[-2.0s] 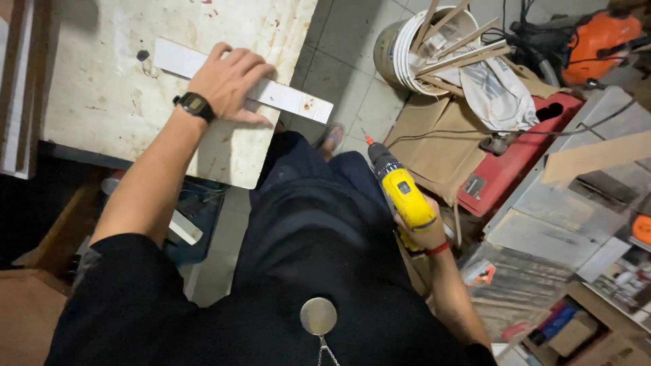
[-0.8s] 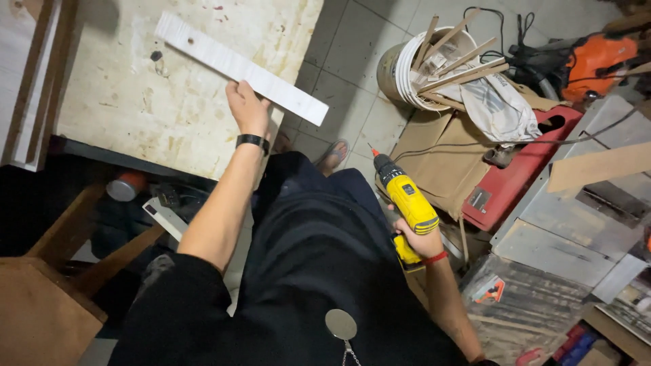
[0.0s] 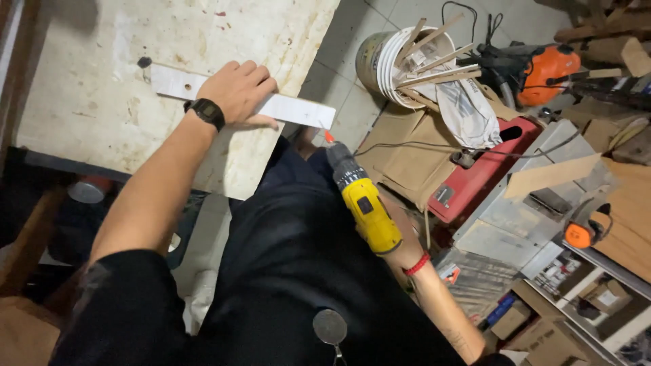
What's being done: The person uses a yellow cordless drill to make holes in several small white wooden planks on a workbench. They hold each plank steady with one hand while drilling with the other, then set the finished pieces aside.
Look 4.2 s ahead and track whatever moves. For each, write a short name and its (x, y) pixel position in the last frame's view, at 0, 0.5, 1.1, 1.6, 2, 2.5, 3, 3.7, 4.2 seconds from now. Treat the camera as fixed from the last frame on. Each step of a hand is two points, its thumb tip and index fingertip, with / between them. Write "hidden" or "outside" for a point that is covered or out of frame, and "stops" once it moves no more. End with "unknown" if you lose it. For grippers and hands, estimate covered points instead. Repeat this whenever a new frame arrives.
yellow cordless drill: (364, 205) (356, 175) (358, 173) (355, 171) (356, 170) (359, 158) (356, 160) (350, 160) (350, 158)
small white wooden plank: (243, 98) (244, 96) (243, 91) (242, 91) (241, 91) (237, 90) stops
left hand: (279, 128)/(266, 90) (277, 80)/(267, 83) (278, 76)/(265, 78) (278, 76)/(264, 78) (278, 78)/(264, 76) (275, 72)/(261, 81) stops
right hand: (355, 223)/(361, 184) (346, 194)/(355, 176) (356, 191)/(360, 172) (353, 189)/(358, 171) (356, 187)/(360, 172) (362, 174)/(360, 158) (362, 166)/(354, 153) (355, 166)/(348, 152) (348, 163)/(348, 158)

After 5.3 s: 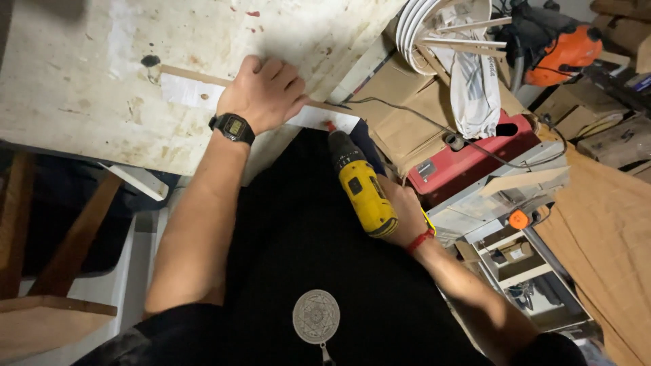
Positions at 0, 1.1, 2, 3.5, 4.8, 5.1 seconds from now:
yellow cordless drill: (362, 191) (434, 248) (363, 225) (361, 213) (390, 208) (408, 202)
small white wooden plank: (258, 102) (266, 111) (251, 99) (248, 97) (253, 122) (270, 101)
left hand: (305, 91)/(287, 93) (294, 134)/(296, 102) (302, 112)/(285, 92) (304, 116)/(288, 92) (305, 136)/(290, 107) (275, 115)/(284, 89)
right hand: (365, 204)/(370, 191) (404, 259)/(415, 241) (348, 243)/(354, 223) (351, 237)/(358, 206) (380, 224)/(384, 208) (391, 215)/(391, 207)

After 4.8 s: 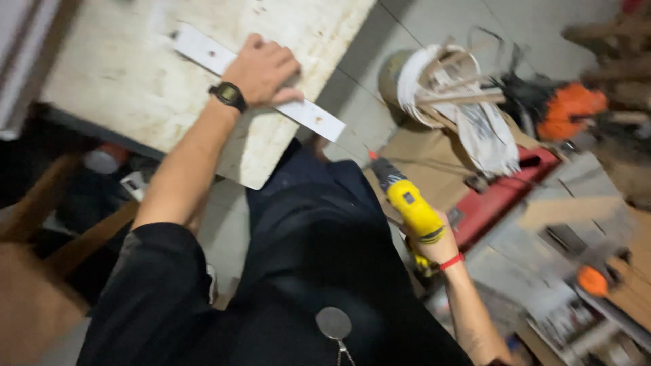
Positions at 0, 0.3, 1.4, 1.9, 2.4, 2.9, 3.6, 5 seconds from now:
yellow cordless drill: (409, 203) (434, 215) (443, 186) (424, 171) (422, 159) (441, 134) (437, 149) (390, 142)
small white wooden plank: (257, 82) (278, 86) (181, 62) (1, 21) (4, 26) (4, 26) hidden hidden
small white wooden plank: hidden hidden outside outside outside outside (275, 96) (275, 97)
left hand: (306, 96)/(292, 71) (283, 102)/(290, 72) (210, 72)/(166, 15) (64, 33)/outside outside outside (295, 99)/(281, 45) (294, 111)/(301, 73)
right hand: (401, 224)/(402, 204) (415, 231)/(415, 225) (431, 204)/(432, 205) (410, 190)/(412, 196) (410, 179)/(411, 183) (430, 154)/(431, 149) (423, 174)/(424, 155) (377, 168)/(379, 148)

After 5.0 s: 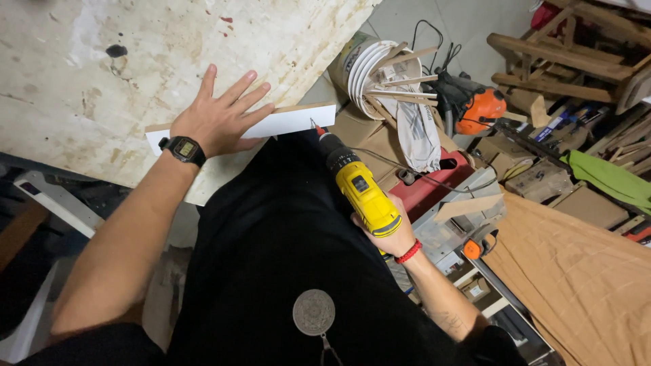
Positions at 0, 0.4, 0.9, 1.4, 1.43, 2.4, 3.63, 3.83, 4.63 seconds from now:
yellow cordless drill: (362, 193) (358, 193) (359, 187) (364, 182) (364, 182) (362, 179) (438, 234) (437, 232) (356, 207)
small white wooden plank: (242, 127) (241, 124) (239, 126) (237, 120) (237, 120) (237, 116) (242, 128) (243, 126) (224, 111)
left hand: (262, 141)/(274, 105) (262, 142)/(271, 103) (259, 141)/(270, 102) (263, 128)/(268, 92) (263, 127)/(267, 92) (264, 121)/(266, 90) (257, 146)/(270, 106) (261, 135)/(269, 103) (258, 137)/(242, 98)
right hand: (350, 218)/(352, 198) (352, 215)/(354, 195) (343, 211)/(347, 195) (346, 206)/(352, 190) (346, 206)/(352, 190) (350, 199)/(357, 185) (422, 266)/(415, 247) (445, 247)/(418, 234) (345, 232)/(348, 213)

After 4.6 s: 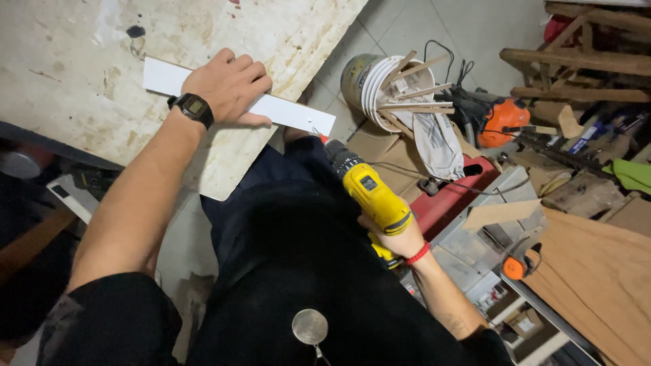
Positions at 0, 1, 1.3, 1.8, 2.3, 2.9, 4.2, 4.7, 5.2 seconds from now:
yellow cordless drill: (371, 191) (371, 175) (369, 178) (364, 178) (380, 176) (380, 176) (355, 154) (374, 167) (423, 196)
right hand: (361, 218)/(363, 197) (360, 205)/(358, 186) (360, 209)/(358, 184) (357, 207)/(354, 186) (370, 206)/(368, 192) (370, 207)/(369, 191) (342, 184)/(349, 174) (375, 201)/(369, 170) (408, 223)/(406, 201)

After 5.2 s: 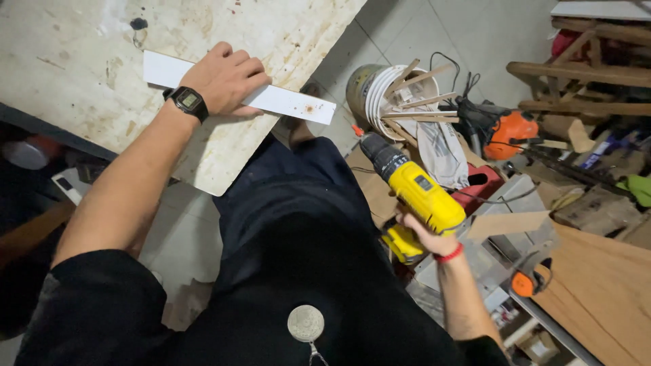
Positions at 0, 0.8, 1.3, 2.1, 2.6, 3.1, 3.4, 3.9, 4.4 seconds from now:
yellow cordless drill: (419, 193) (425, 180) (395, 184) (363, 177) (358, 170) (356, 168) (355, 168) (356, 167) (361, 175)
small white wooden plank: (239, 87) (236, 54) (244, 77) (241, 78) stops
left hand: (262, 114)/(259, 79) (235, 67)/(234, 67) (261, 91)/(249, 98) (270, 104)/(260, 81) (272, 103)/(259, 80) (271, 102)/(260, 80) (272, 101)/(262, 80) (271, 102)/(262, 81) (270, 98)/(270, 74)
right hand: (403, 221)/(402, 198) (403, 197)/(402, 182) (377, 210)/(379, 198) (352, 201)/(354, 182) (345, 194)/(351, 169) (345, 187)/(349, 161) (344, 187)/(347, 162) (345, 186)/(349, 163) (356, 182)/(354, 166)

